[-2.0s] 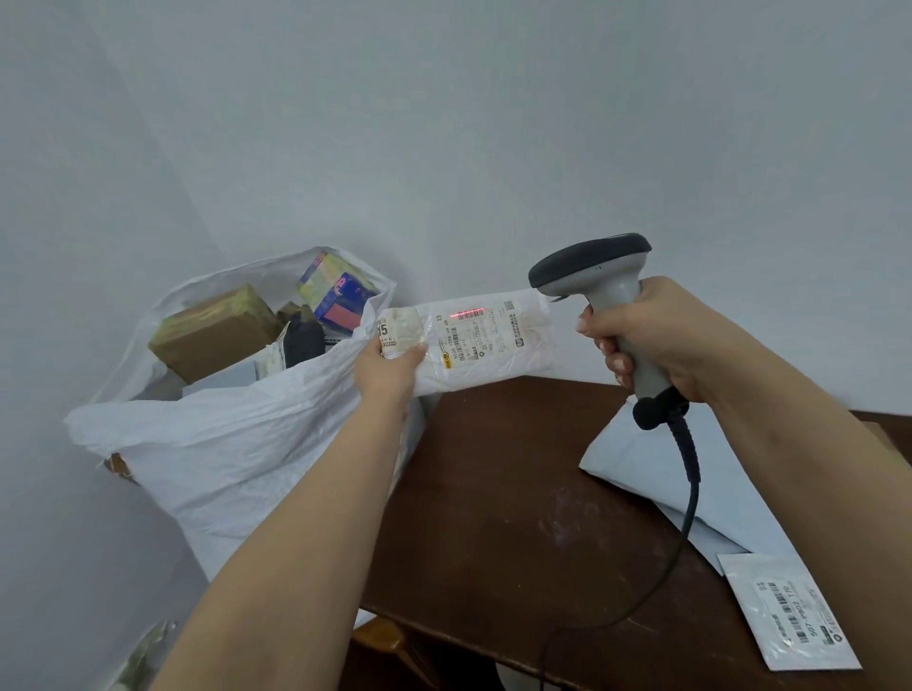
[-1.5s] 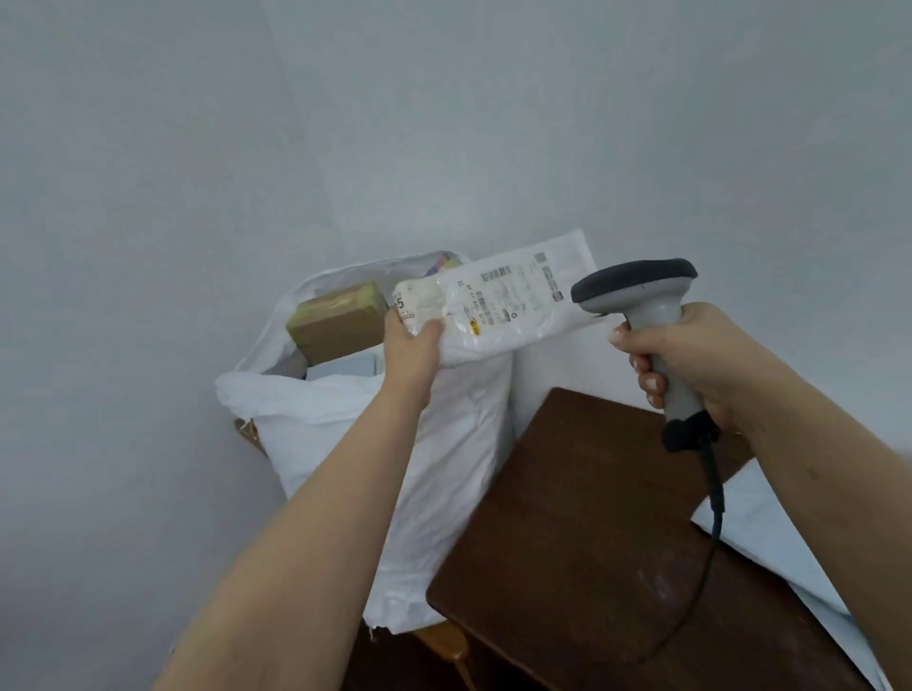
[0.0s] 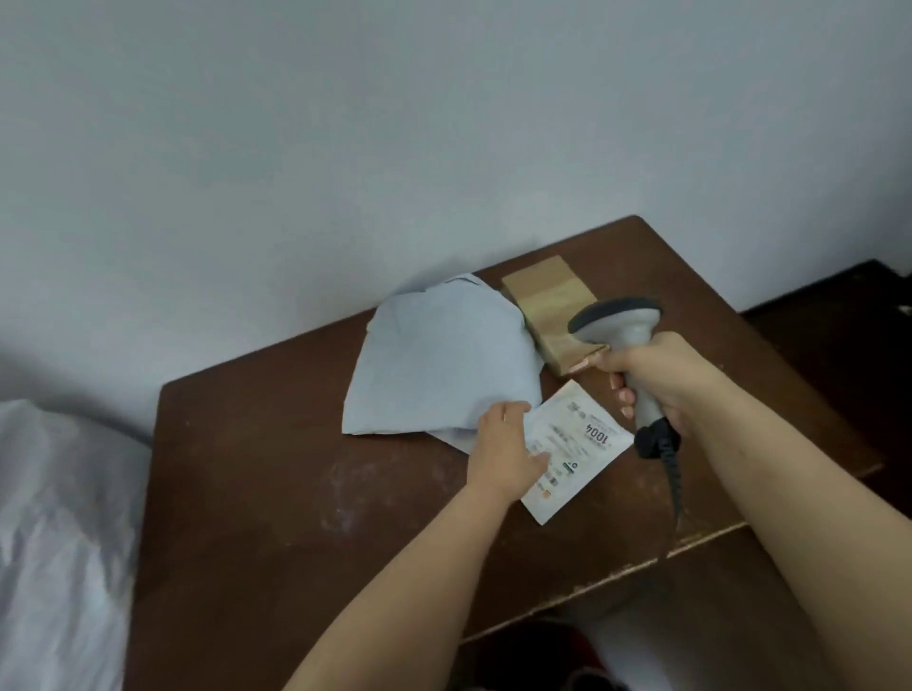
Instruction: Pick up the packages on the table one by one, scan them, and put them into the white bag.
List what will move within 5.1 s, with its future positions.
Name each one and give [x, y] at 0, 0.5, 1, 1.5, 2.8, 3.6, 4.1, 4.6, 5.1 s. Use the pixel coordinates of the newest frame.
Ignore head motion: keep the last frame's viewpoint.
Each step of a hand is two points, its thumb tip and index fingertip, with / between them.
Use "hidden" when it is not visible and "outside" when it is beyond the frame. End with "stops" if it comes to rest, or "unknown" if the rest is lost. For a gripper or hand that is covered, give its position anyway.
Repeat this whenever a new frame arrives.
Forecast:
gray and black barcode scanner: [630, 343] [624, 361] [429, 326] [259, 356] [291, 365] [740, 342] [666, 352] [638, 385] [631, 403]
small white labeled envelope: [570, 449] [570, 460] [273, 388] [64, 410] outside stops
flat brown cardboard box: [556, 309] [556, 309] [556, 309] [556, 309] [556, 309] [575, 301] [581, 426] [546, 429] [523, 436]
left hand: [547, 450]/[526, 404] [525, 491]/[518, 470] [279, 425]/[277, 417] [98, 450]/[75, 446] [50, 413]/outside [603, 380]/[590, 318] [572, 466]/[549, 452] [529, 488]/[516, 459] [488, 444]/[465, 449]
right hand: [594, 366]/[605, 374] [595, 387]/[609, 389] [392, 359]/[405, 356] [217, 412]/[232, 407] [252, 406]/[259, 404] [688, 354]/[697, 354] [627, 368]/[625, 370] [598, 404]/[609, 406] [590, 423]/[597, 425]

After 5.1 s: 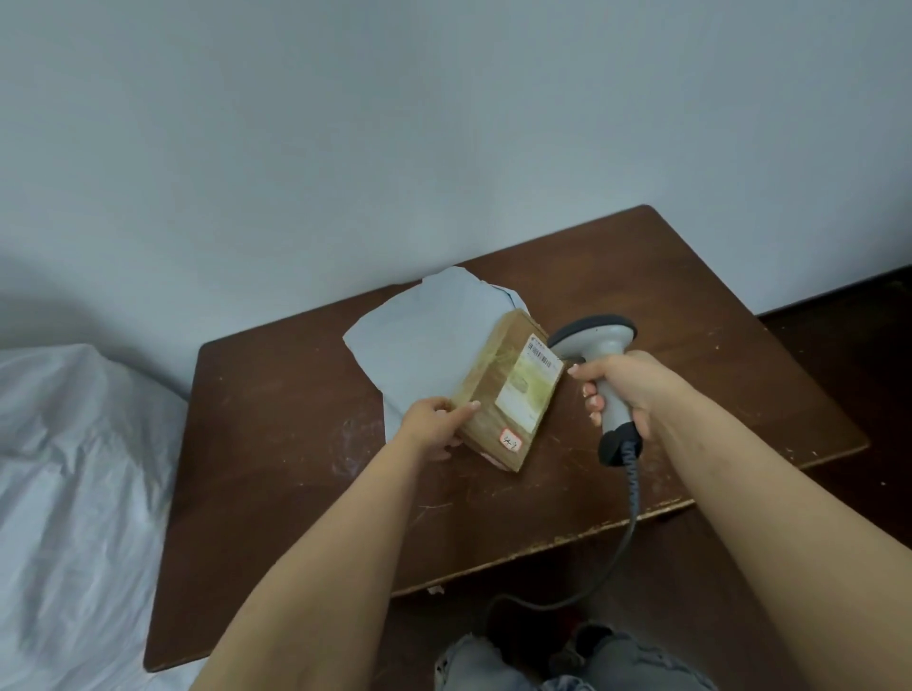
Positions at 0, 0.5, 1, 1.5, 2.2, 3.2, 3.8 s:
gray and black barcode scanner: [606, 360] [478, 295] [315, 277] [256, 283] outside [158, 360] [524, 308]
flat brown cardboard box: [509, 390] [343, 363] [191, 385] [144, 394] outside outside outside
left hand: [479, 399]/[460, 406] [335, 415]/[323, 414] [196, 436]/[184, 440] [148, 453]/[137, 456] outside outside [467, 393]/[437, 342]
right hand: [568, 378]/[574, 380] [442, 319]/[452, 321] [273, 316]/[293, 313] [216, 326]/[231, 323] outside [115, 390]/[131, 387] [491, 322]/[495, 326]

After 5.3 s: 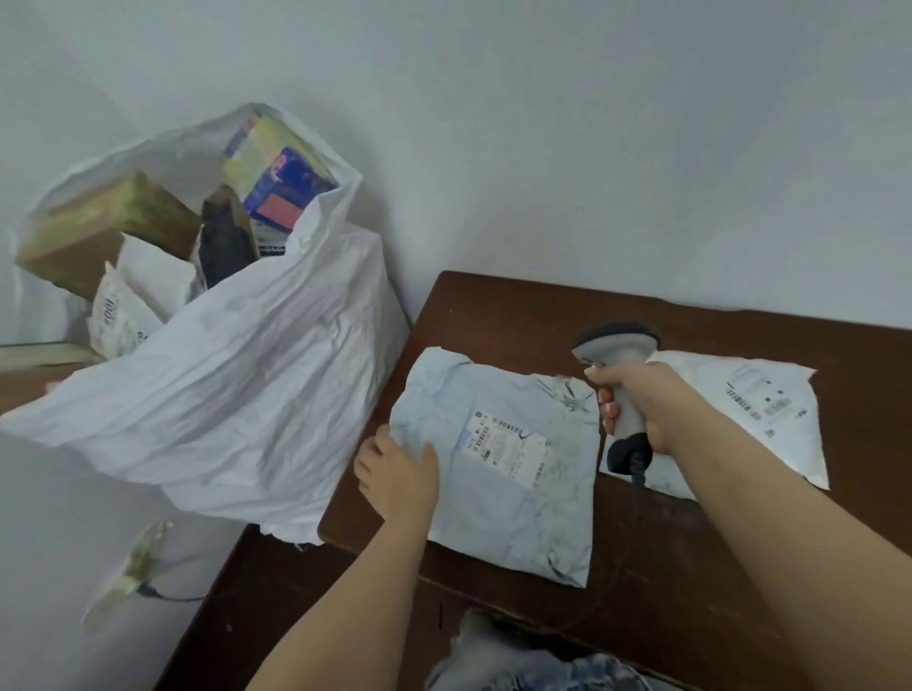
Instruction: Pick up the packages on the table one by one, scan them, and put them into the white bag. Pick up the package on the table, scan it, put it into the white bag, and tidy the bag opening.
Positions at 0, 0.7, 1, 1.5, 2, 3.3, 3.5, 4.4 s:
gray and black barcode scanner: [624, 369] [634, 335] [645, 237] [721, 132] [739, 118] [508, 205] [549, 209] outside
large wrinkled gray-blue mailer: [499, 459] [517, 390] [502, 282] [480, 225] [477, 216] [105, 251] [79, 263] hidden
puffy white plastic mailer: [748, 413] [748, 413] [748, 413] [748, 413] [748, 413] [748, 413] [748, 413] [767, 404]
left hand: [428, 445]/[381, 429] [486, 395]/[476, 401] [472, 320]/[466, 315] [462, 260]/[452, 257] [460, 251]/[446, 250] [160, 283]/[97, 225] [209, 246]/[172, 188] [683, 479]/[666, 444]
right hand: [588, 381]/[588, 382] [590, 349]/[597, 350] [589, 260]/[604, 264] [638, 160]/[658, 166] [650, 148]/[677, 156] [453, 220]/[467, 226] [492, 225]/[505, 228] [866, 417]/[877, 429]

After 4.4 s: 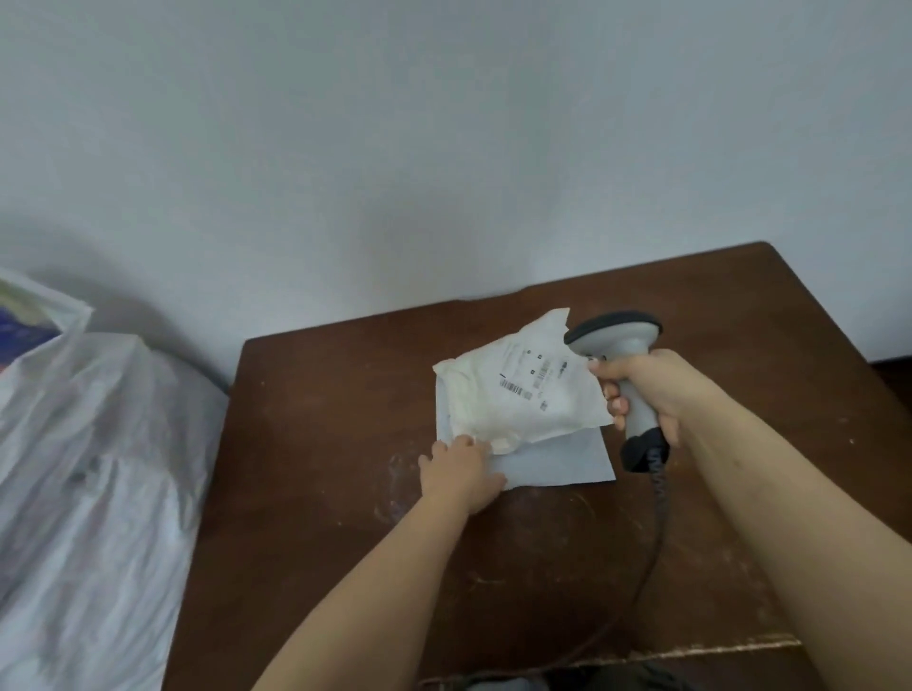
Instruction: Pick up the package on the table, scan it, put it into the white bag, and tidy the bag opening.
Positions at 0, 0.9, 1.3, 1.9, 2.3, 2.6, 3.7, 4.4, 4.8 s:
gray and black barcode scanner: [627, 358] [572, 314] [432, 264] [366, 246] [265, 256] [134, 306] [412, 303] [573, 358] [565, 310]
puffy white plastic mailer: [520, 388] [407, 358] [249, 332] [172, 332] [70, 318] outside outside stops
flat gray mailer with handwritten label: [549, 459] [549, 459] [549, 459] [549, 459] [549, 459] [549, 459] [549, 459] [507, 442] [448, 401]
left hand: [501, 470]/[486, 439] [390, 380]/[378, 379] [261, 358]/[244, 358] [183, 361]/[156, 369] [61, 363]/[43, 363] outside [274, 334]/[198, 274] [488, 509]/[485, 467] [426, 431]/[426, 433]
right hand: [584, 374]/[594, 381] [524, 332]/[533, 336] [380, 298]/[399, 294] [305, 287]/[331, 283] [194, 303]/[223, 296] [69, 355]/[100, 345] [372, 329]/[381, 330] [532, 377]/[540, 382] [522, 322]/[534, 329]

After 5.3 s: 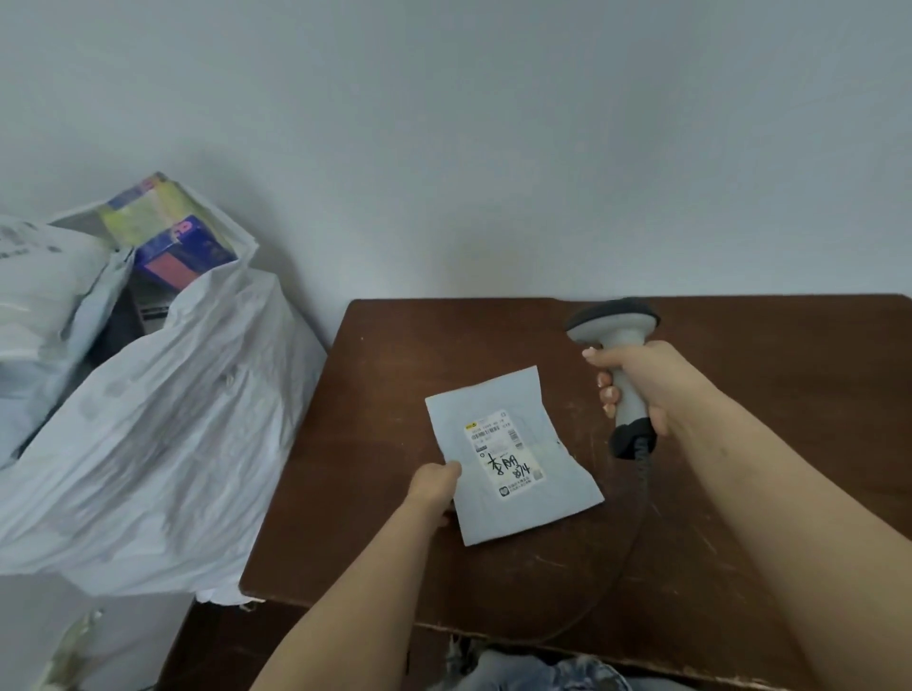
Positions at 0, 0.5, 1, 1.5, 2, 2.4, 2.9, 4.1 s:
gray and black barcode scanner: [623, 346] [578, 307] [542, 133] [569, 98] [558, 147] [497, 207] [323, 235] [71, 320]
large white woven bag: [178, 435] [178, 435] [178, 435] [178, 435] [178, 435] [178, 435] [178, 435] [239, 463]
flat gray mailer with handwritten label: [509, 454] [448, 361] [366, 206] [356, 190] [356, 220] [321, 251] outside outside
left hand: [460, 467]/[458, 477] [410, 381]/[418, 376] [334, 242]/[337, 243] [321, 225]/[326, 221] [322, 253]/[327, 246] [283, 286]/[292, 280] outside [17, 370]/outside
right hand: [580, 358]/[587, 362] [535, 322]/[548, 329] [479, 172]/[498, 172] [496, 146]/[520, 145] [491, 186]/[514, 183] [443, 240]/[463, 237] [270, 261]/[293, 265] [30, 337]/[69, 326]

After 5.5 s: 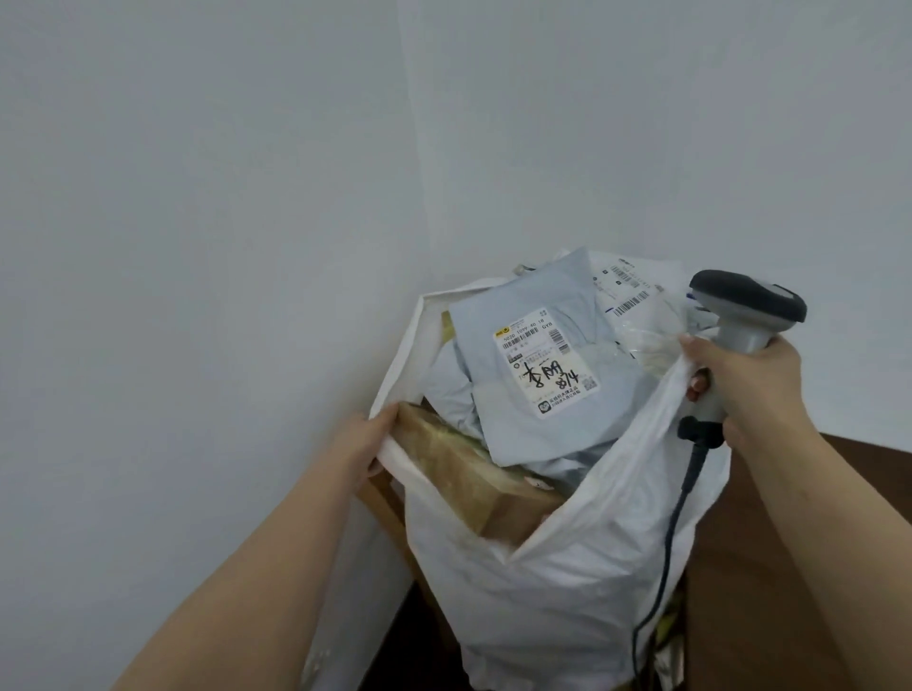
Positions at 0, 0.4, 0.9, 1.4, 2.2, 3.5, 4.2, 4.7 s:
gray and black barcode scanner: [740, 336] [778, 326] [830, 349] [806, 340] [736, 295] [758, 256] [757, 160] [758, 181]
large white woven bag: [556, 570] [540, 513] [566, 513] [651, 475] [707, 422] [580, 370] [571, 243] [567, 298]
flat gray mailer with handwritten label: [544, 362] [544, 362] [560, 340] [601, 334] stops
left hand: [402, 403]/[395, 430] [354, 331]/[334, 330] [582, 274]/[568, 233] [590, 235]/[582, 233] [587, 258]/[569, 279] [439, 310]/[393, 286] [432, 148]/[442, 158] [411, 201]/[409, 211]
right hand: [684, 331]/[707, 334] [718, 327]/[745, 326] [768, 339]/[772, 336] [764, 331]/[764, 348] [699, 298]/[705, 304] [695, 269]/[733, 286] [715, 182]/[725, 174] [709, 196]/[732, 202]

